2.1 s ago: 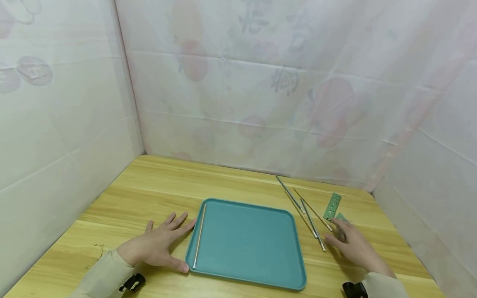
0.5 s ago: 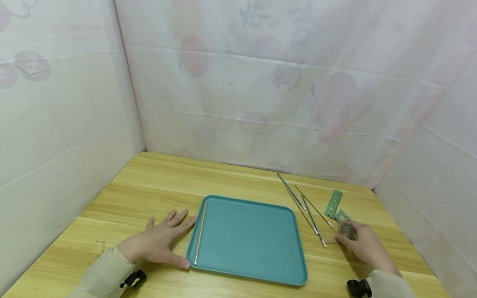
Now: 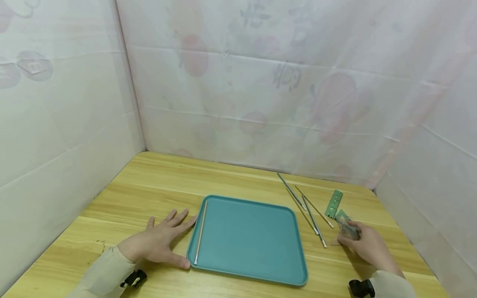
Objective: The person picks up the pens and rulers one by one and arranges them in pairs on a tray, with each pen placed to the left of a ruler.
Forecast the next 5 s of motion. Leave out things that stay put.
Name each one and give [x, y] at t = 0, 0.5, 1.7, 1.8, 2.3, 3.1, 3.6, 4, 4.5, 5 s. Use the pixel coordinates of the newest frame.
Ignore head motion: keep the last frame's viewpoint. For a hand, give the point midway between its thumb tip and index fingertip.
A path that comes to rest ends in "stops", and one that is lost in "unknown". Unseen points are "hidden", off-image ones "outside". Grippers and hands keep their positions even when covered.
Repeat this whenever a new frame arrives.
clear plastic protractor: [349, 232] [350, 233] [350, 232] [350, 232] [348, 234] [339, 235] [331, 231] [317, 227] [301, 227] [290, 223]
right hand: [350, 231] [354, 232] [364, 230] [364, 230] [363, 227] [353, 225] [341, 224] [331, 221] [316, 220] [305, 214]

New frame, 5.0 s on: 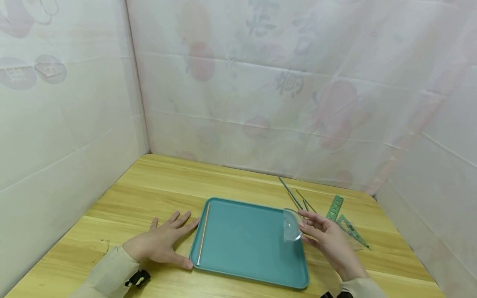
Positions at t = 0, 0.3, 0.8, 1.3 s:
clear plastic protractor: [291, 226] [282, 224] [270, 223] hidden
right hand: [306, 218] [296, 216] [283, 215] unknown

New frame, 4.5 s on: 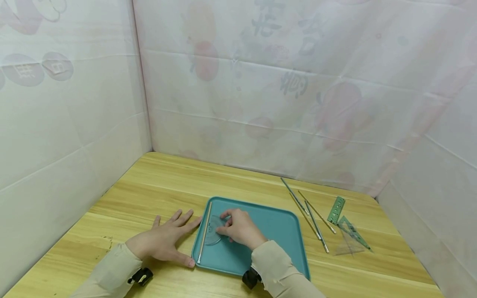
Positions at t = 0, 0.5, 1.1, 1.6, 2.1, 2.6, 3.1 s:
right hand: [223, 227] [222, 228] [222, 228] [224, 228] [228, 229] [240, 225] unknown

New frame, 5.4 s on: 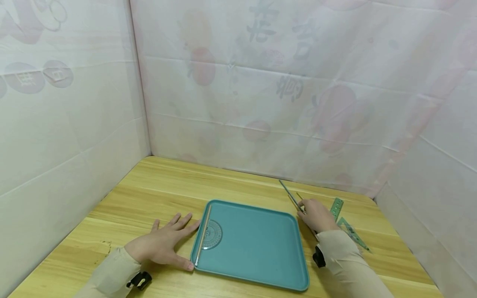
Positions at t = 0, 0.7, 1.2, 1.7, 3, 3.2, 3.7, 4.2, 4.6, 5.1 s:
yellow striped pencil: [300, 210] [303, 217] [303, 218] [303, 218] [301, 221] [301, 222] [298, 223] [295, 224] [289, 225] [281, 227]
right hand: [305, 213] [305, 212] [306, 212] [307, 212] [304, 213] [304, 212] [304, 212] [300, 214] [293, 215] [286, 216]

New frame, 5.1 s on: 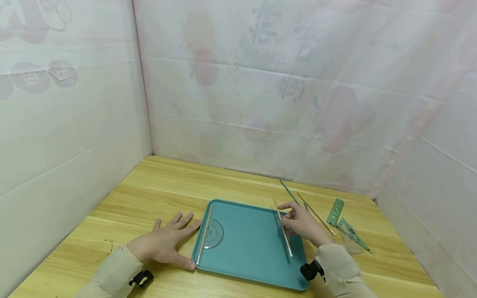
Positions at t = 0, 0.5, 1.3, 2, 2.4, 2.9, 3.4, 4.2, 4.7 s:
yellow striped pencil: [282, 227] [275, 227] [264, 230] [255, 233] [250, 235] [245, 236] [238, 238] [231, 239] [225, 239]
right hand: [287, 216] [280, 217] [269, 220] [260, 222] [254, 223] [248, 224] [242, 226] [235, 226] [231, 226]

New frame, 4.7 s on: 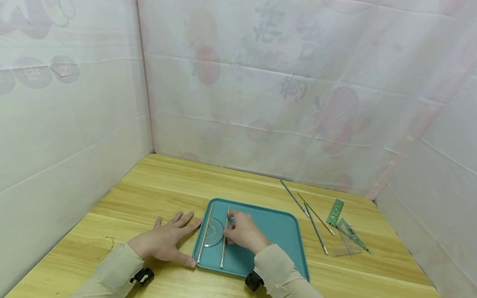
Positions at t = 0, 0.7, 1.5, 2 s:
right hand: [232, 225] [232, 225] [251, 215] unknown

